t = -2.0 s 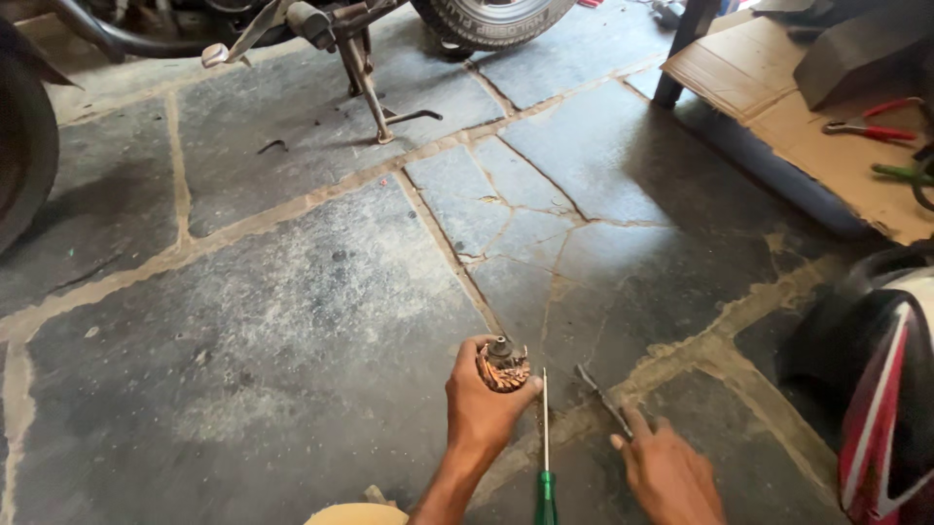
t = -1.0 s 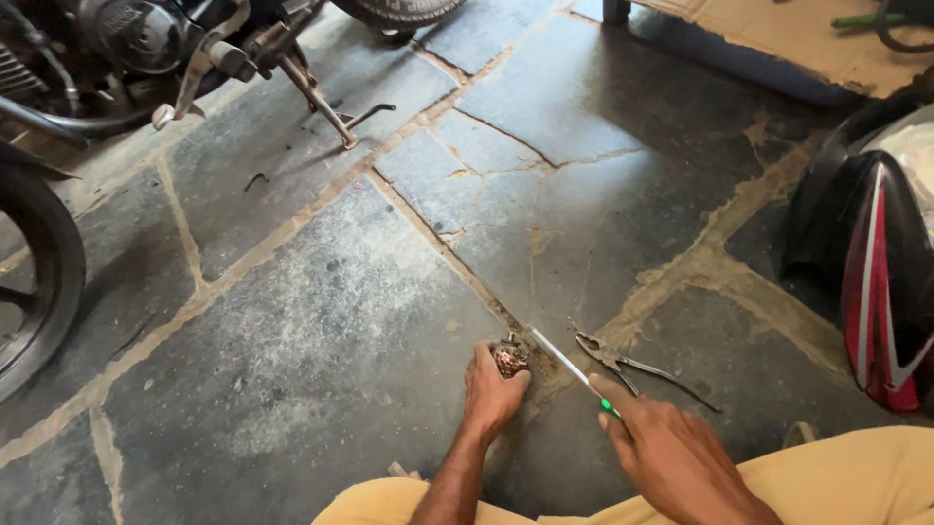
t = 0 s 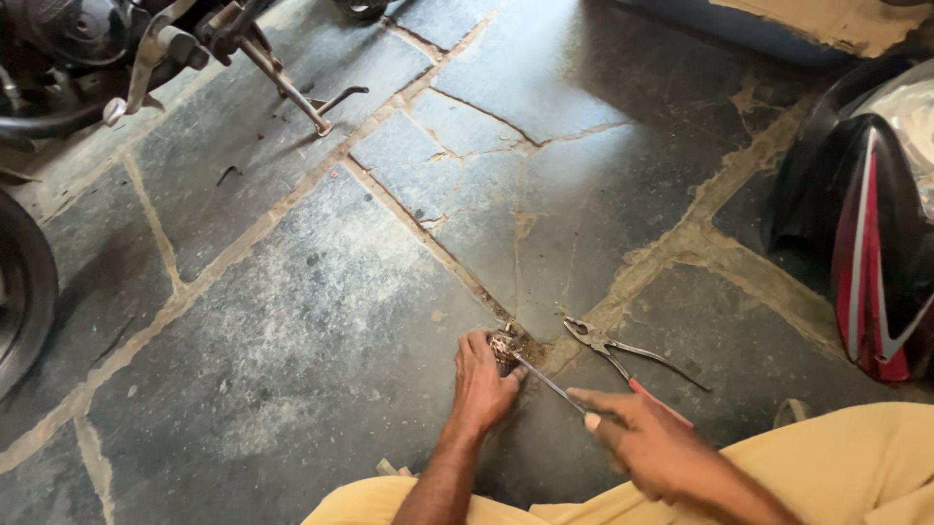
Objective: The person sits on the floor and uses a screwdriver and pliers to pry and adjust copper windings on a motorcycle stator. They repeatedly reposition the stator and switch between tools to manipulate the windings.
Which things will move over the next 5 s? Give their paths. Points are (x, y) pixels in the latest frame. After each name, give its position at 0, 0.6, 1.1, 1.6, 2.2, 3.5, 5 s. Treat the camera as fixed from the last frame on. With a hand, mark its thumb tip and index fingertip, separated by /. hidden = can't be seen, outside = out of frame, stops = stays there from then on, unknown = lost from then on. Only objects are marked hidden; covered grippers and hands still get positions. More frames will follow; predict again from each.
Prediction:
copper-wound motor armature: (504, 347) (493, 340) (492, 341) (487, 339) (471, 317) (460, 341) (478, 339)
green-handled screwdriver: (578, 408) (542, 424) (551, 411) (537, 414) (592, 386) (582, 389) (582, 389)
pliers with one red grip: (628, 363) (628, 363) (628, 363) (628, 363) (628, 363) (618, 342) (572, 326)
left hand: (523, 367)/(489, 332) (525, 354)/(475, 337) (519, 356)/(470, 340) (516, 350)/(466, 339) (515, 318)/(483, 296) (508, 350)/(457, 312) (507, 348)/(484, 312)
right hand: (588, 422)/(572, 398) (539, 438)/(537, 397) (549, 426)/(543, 389) (545, 434)/(538, 393) (604, 403)/(608, 376) (615, 362)/(628, 368) (622, 339)/(573, 287)

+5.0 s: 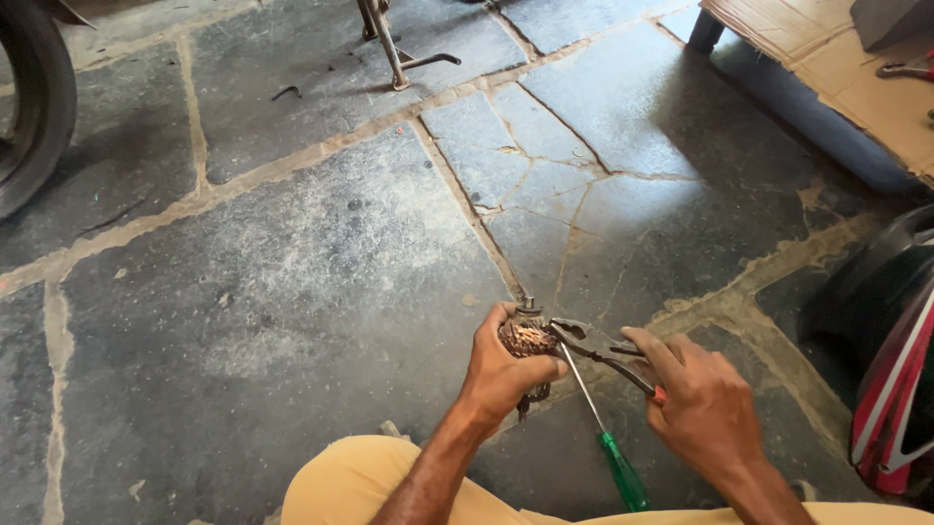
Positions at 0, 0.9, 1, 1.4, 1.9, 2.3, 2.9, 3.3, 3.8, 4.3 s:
copper-wound motor armature: (528, 344) (525, 337) (523, 335) (524, 336) (523, 333) (523, 332) (508, 337) (530, 343) (513, 315) (508, 302)
pliers with one red grip: (616, 360) (619, 362) (614, 366) (616, 370) (612, 368) (611, 357) (661, 328) (659, 330) (642, 335) (619, 343)
left hand: (560, 363)/(539, 320) (564, 360)/(531, 308) (558, 359)/(530, 308) (554, 361)/(527, 309) (556, 357)/(527, 308) (570, 361)/(538, 299) (539, 349)/(524, 303) (560, 378)/(549, 311) (562, 332)/(512, 292) (549, 315)/(490, 275)
right hand: (660, 388)/(629, 324) (652, 379)/(631, 317) (653, 382)/(632, 328) (641, 393)/(614, 343) (644, 397)/(612, 345) (650, 393)/(622, 322) (645, 353)/(634, 338) (646, 353)/(631, 344) (637, 360)/(620, 358) (614, 363)/(620, 322)

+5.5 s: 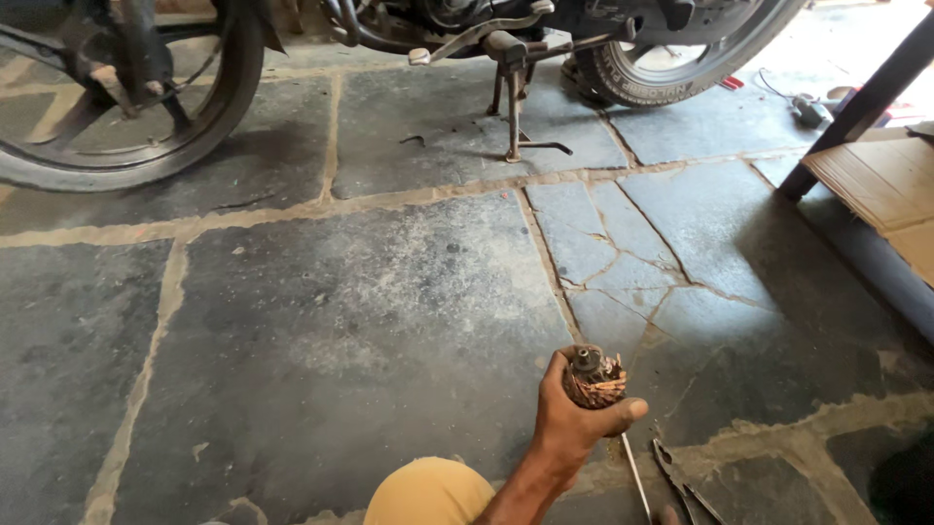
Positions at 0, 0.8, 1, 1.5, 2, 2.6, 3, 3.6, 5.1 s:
copper-wound motor armature: (594, 381) (574, 398) (578, 402) (600, 415) (581, 403) (586, 406) (584, 404) (592, 410) (577, 404)
green-handled screwdriver: (645, 505) (654, 511) (669, 512) outside (650, 521) (684, 520) (667, 521) (713, 517) (642, 514)
left hand: (641, 404)/(601, 358) (604, 424)/(568, 381) (599, 424)/(571, 383) (604, 434)/(601, 389) (592, 418)/(577, 387) (607, 429)/(588, 392) (596, 418)/(587, 390) (600, 423)/(590, 397) (600, 429)/(571, 391)
right hand: (663, 496)/(677, 461) outside/(646, 505) outside/(647, 499) outside/(676, 522) outside/(634, 506) outside/(654, 510) outside/(647, 510) outside/(659, 504) outside/(604, 492)

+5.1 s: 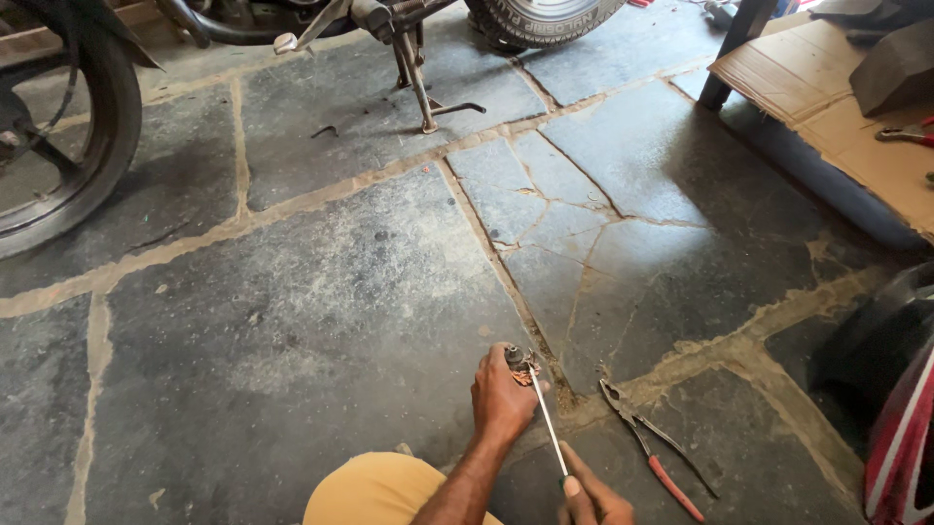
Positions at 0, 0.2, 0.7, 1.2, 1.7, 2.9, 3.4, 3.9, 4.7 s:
copper-wound motor armature: (520, 366) (519, 364) (517, 357) (514, 337) (526, 362) (505, 364) (517, 374) (511, 367) (487, 348)
green-handled screwdriver: (562, 465) (562, 466) (588, 460) (618, 453) (595, 462) stops
pliers with one red grip: (647, 440) (647, 440) (647, 440) (647, 440) (647, 440) (594, 412) (593, 409) (591, 413) (638, 420)
left hand: (545, 384)/(513, 354) (546, 384)/(513, 352) (550, 377)/(515, 342) (553, 349)/(509, 317) (563, 404)/(523, 313) (526, 373)/(508, 335) (538, 380)/(520, 345) (535, 376)/(517, 343) (530, 364)/(499, 317)
right hand: (566, 475)/(561, 442) (562, 472)/(554, 437) (586, 467)/(569, 442) (612, 466)/(613, 430) (625, 413)/(645, 374) (626, 454)/(608, 412) (633, 460)/(618, 417) (622, 456)/(626, 392) (645, 459)/(649, 438)

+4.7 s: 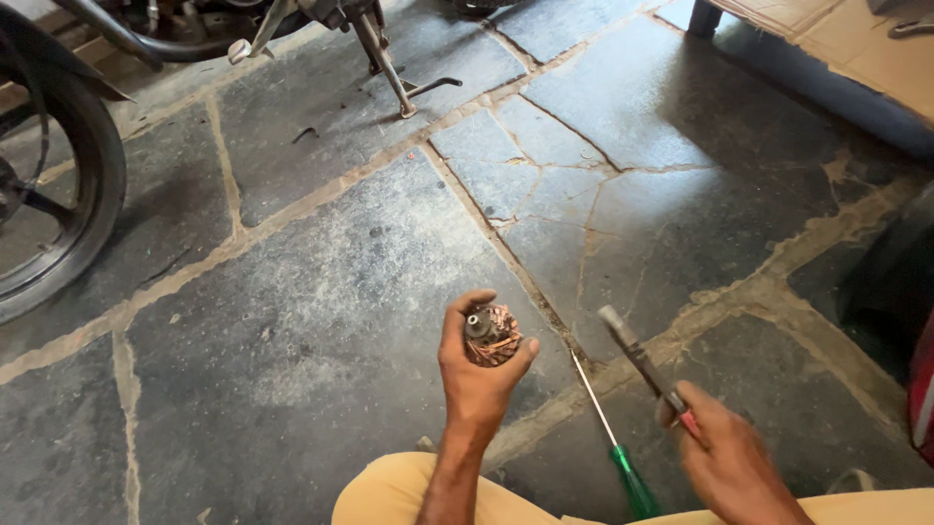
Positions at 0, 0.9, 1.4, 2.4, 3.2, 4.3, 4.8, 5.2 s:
copper-wound motor armature: (490, 334) (529, 354) (533, 357) (528, 353) (537, 375) stops
pliers with one red grip: (657, 382) (617, 385) (624, 393) (659, 386) (646, 427) (646, 414) (639, 420) (625, 416)
left hand: (537, 343)/(498, 301) (565, 370)/(544, 324) (557, 374)/(547, 329) (567, 384)/(544, 320) (574, 418)/(563, 356) (574, 395)/(560, 341) (575, 400)/(561, 349) (568, 402)/(563, 352)
right hand: (671, 418)/(673, 396) (654, 442)/(625, 377) (666, 442)/(633, 386) (657, 425)/(645, 400) (649, 463)/(645, 466) (642, 442)/(632, 435) (642, 450)/(645, 442) (669, 452)/(655, 417)

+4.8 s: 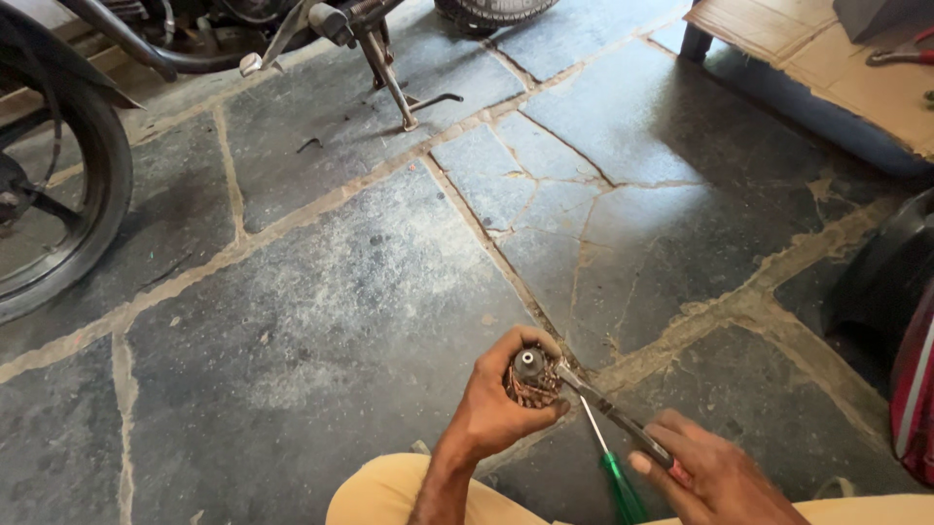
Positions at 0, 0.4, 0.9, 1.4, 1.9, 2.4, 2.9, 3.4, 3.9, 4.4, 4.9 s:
copper-wound motor armature: (533, 376) (532, 379) (546, 377) (535, 379) (535, 388) (533, 408) (541, 384) (532, 395) (537, 386) (544, 387) (547, 387)
green-handled screwdriver: (604, 445) (604, 445) (604, 445) (604, 445) (604, 445) (604, 445) (600, 446) (654, 396) (652, 426) (639, 435) (639, 429)
pliers with one red grip: (622, 420) (607, 419) (623, 392) (670, 372) (661, 399) (655, 411) (677, 409) stops
left hand: (566, 407)/(553, 357) (559, 409)/(555, 360) (568, 391)/(561, 348) (567, 384)/(542, 341) (497, 349)/(560, 347) (487, 359)/(575, 365) (540, 366)/(569, 362) (551, 421)/(534, 389) (556, 397)/(533, 365) (569, 396)/(545, 369) (570, 399)/(545, 369)
right hand: (632, 459)/(635, 452) (659, 463)/(645, 428) (658, 443)/(660, 408) (645, 442)/(631, 438) (658, 432)/(676, 427) (663, 452)/(674, 420) (593, 482)/(611, 422) (626, 413)/(637, 393) (648, 449)/(638, 414) (643, 462)/(635, 424) (650, 465)/(637, 428)

